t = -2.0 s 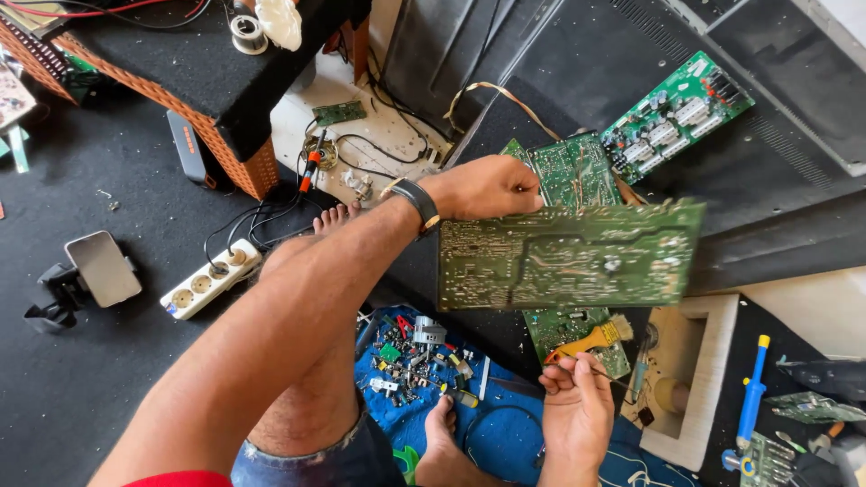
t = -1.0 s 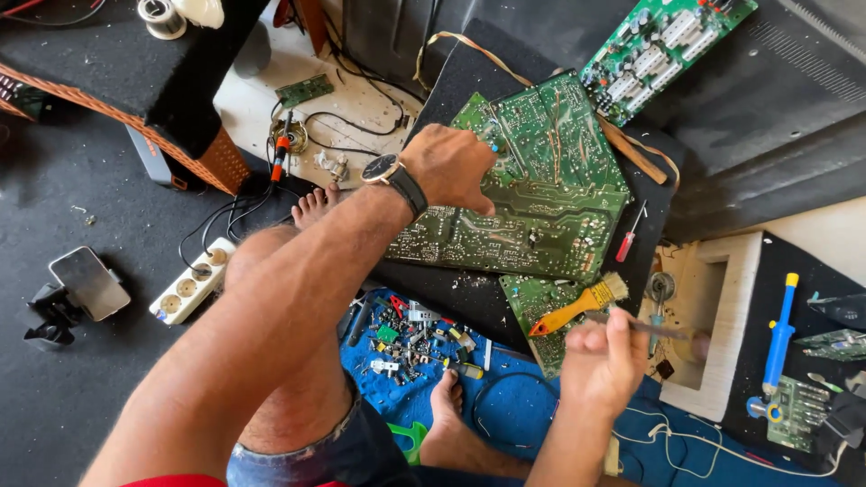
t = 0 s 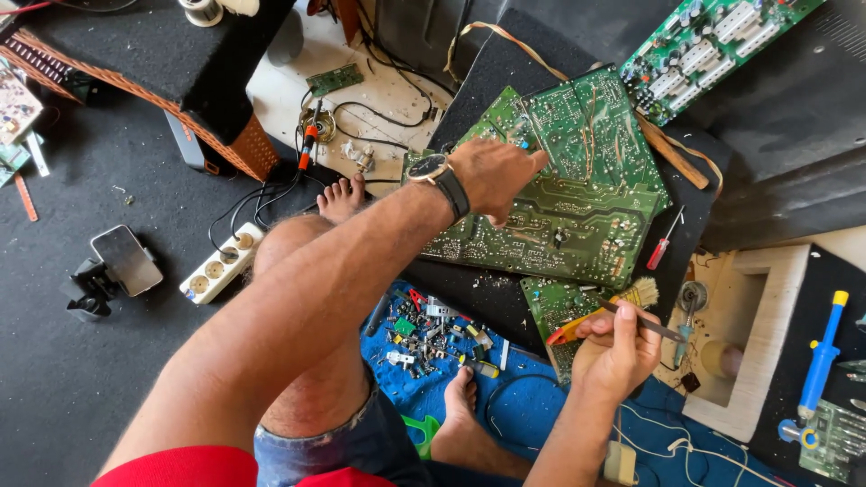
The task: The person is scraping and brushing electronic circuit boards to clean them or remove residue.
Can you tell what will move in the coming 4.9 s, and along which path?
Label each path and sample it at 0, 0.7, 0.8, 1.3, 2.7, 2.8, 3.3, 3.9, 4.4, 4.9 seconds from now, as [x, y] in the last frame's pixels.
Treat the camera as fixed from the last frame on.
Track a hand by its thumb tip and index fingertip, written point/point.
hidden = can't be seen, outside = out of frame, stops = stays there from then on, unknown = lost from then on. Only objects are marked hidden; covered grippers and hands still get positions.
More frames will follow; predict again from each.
long olive-green circuit board: [532, 225] [535, 224] [538, 224] [537, 228] [536, 221] [538, 224] [536, 224] [536, 220] [549, 212] [544, 211]
flat metal tweezers (scraping tool): [643, 322] [644, 319] [645, 318] [645, 320] [644, 315] [644, 315] [645, 319] [652, 309] [657, 303] [651, 298]
left hand: [493, 217]/[522, 170] [497, 216]/[529, 179] [499, 217]/[526, 183] [498, 189]/[536, 181] [504, 157]/[505, 162] [504, 158]/[506, 162] [498, 155]/[497, 161] [500, 158]/[501, 157] [520, 161]/[514, 144] [511, 153]/[501, 147]
right hand: [628, 309]/[630, 305] [633, 305]/[630, 304] [634, 304]/[631, 303] [631, 306]/[630, 305] [636, 301]/[632, 302] [635, 302]/[631, 304] [639, 305]/[632, 304] [646, 295]/[638, 294] [653, 295]/[646, 292] [647, 289]/[642, 292]

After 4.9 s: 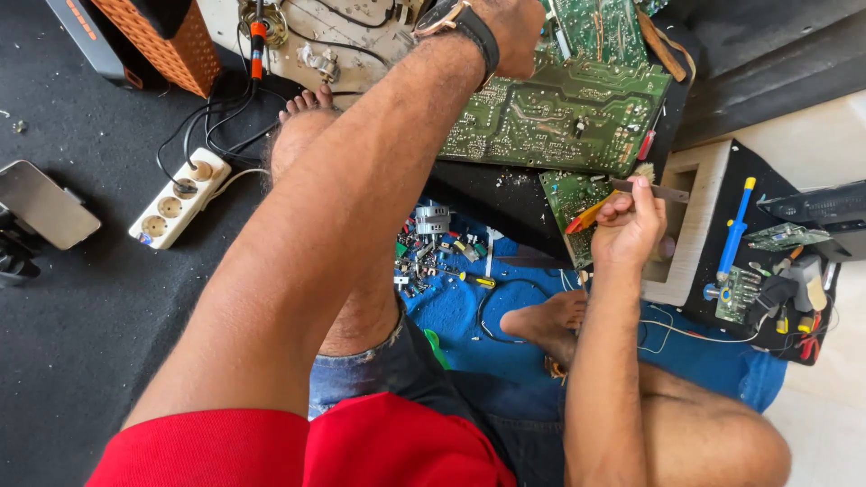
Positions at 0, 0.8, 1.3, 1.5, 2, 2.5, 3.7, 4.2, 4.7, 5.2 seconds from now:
long olive-green circuit board: [549, 115] [541, 120] [542, 126] [541, 130] [534, 134] [539, 129] stops
flat metal tweezers (scraping tool): [649, 189] [645, 188] [599, 169] [580, 170] [582, 163] [576, 162] [552, 157] [540, 152] stops
left hand: [518, 53]/[507, 47] [525, 82]/[507, 55] [525, 97]/[494, 87] [529, 103]/[496, 94] [517, 114]/[490, 96] [517, 116]/[496, 87] stops
right hand: [647, 181]/[640, 185] [641, 177]/[635, 179] [588, 150]/[580, 150] [563, 154]/[568, 147] [569, 151]/[574, 142] [559, 152]/[564, 140] [534, 153]/[541, 136] [524, 150]/[529, 133] stops

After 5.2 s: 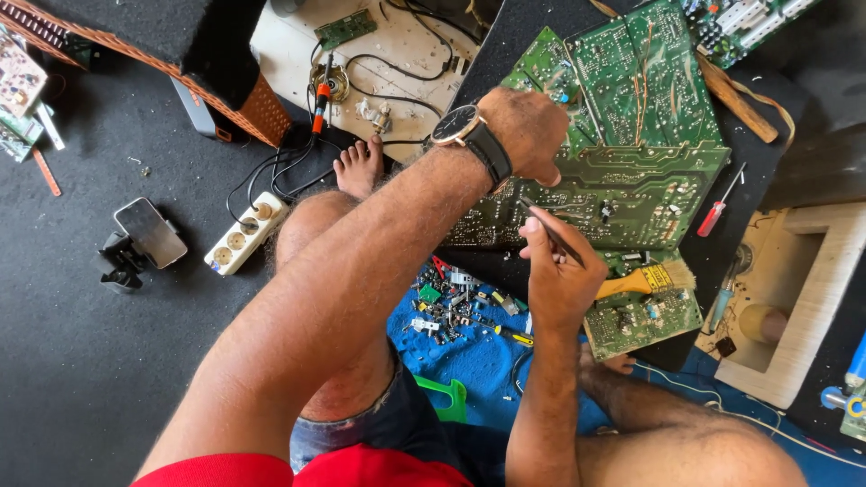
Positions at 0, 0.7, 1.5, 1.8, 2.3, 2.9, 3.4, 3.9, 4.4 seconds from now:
long olive-green circuit board: [578, 198] [577, 198] [578, 198] [579, 197] [580, 200] [563, 199] [568, 201] [562, 203] [559, 201]
flat metal tweezers (scraping tool): [552, 231] [556, 234] [552, 232] [557, 231] [651, 267] [626, 265] [614, 260] [619, 268] [635, 266]
left hand: [547, 184]/[529, 152] [547, 184]/[529, 154] [548, 183]/[531, 155] [547, 185]/[531, 155] [574, 182]/[530, 151] [576, 170]/[540, 153] [571, 171]/[540, 158] [565, 173]/[536, 162] [559, 186]/[529, 165]
right hand: [531, 226]/[537, 206] [534, 226]/[540, 208] [532, 225]/[533, 208] [539, 224]/[543, 208] [624, 248]/[619, 234] [604, 247]/[599, 237] [592, 237]/[602, 227] [596, 247]/[615, 233] [617, 248]/[650, 235]

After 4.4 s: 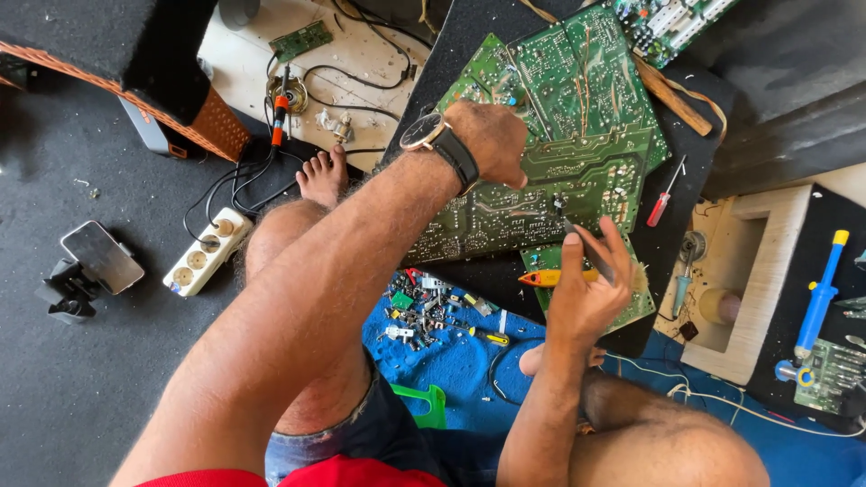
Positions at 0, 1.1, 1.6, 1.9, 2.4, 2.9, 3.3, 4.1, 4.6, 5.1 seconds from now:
right hand: [573, 235]/[602, 222] [573, 234]/[597, 219] [574, 237]/[595, 221] [574, 238]/[593, 223] [578, 233]/[599, 220] [580, 236]/[598, 222] [582, 236]/[616, 221] [580, 235]/[613, 218] [582, 235]/[597, 219] [578, 236]/[584, 225]

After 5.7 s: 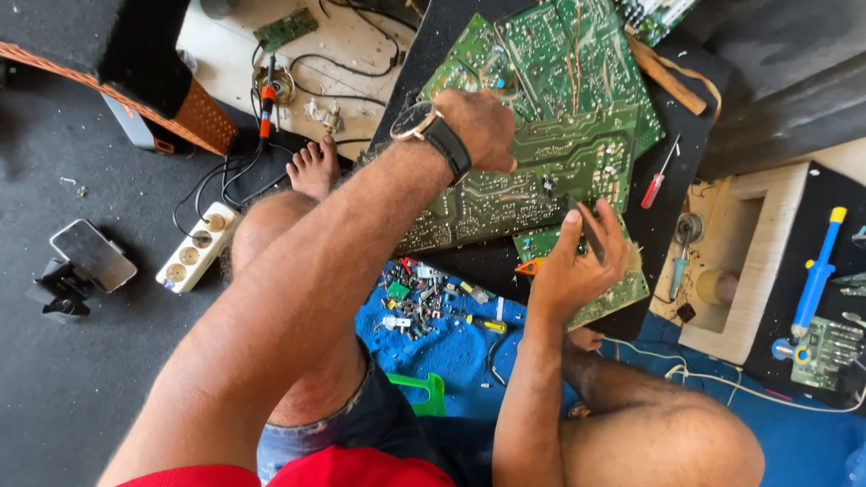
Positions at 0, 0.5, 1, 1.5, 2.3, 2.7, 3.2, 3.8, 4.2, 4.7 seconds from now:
right hand: [570, 219]/[600, 201] [566, 217]/[587, 204] [564, 219]/[588, 204] [568, 219]/[592, 203] [565, 222]/[583, 207] [564, 219]/[586, 207] [564, 219]/[566, 211] [563, 218]/[578, 206] [565, 216]/[565, 210] [564, 217]/[564, 210]

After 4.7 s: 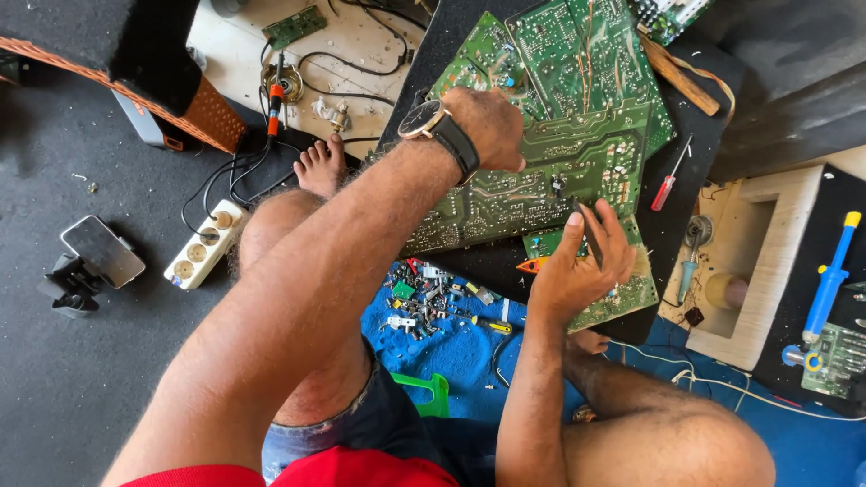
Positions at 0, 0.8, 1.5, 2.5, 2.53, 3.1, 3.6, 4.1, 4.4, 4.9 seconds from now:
right hand: [574, 217]/[575, 211] [574, 220]/[575, 211] [572, 218]/[572, 209] [567, 220]/[575, 209] [568, 220]/[573, 209] [568, 221]/[587, 207] [570, 223]/[597, 208] [562, 219]/[582, 209] [566, 218]/[570, 211] [568, 218]/[574, 207]

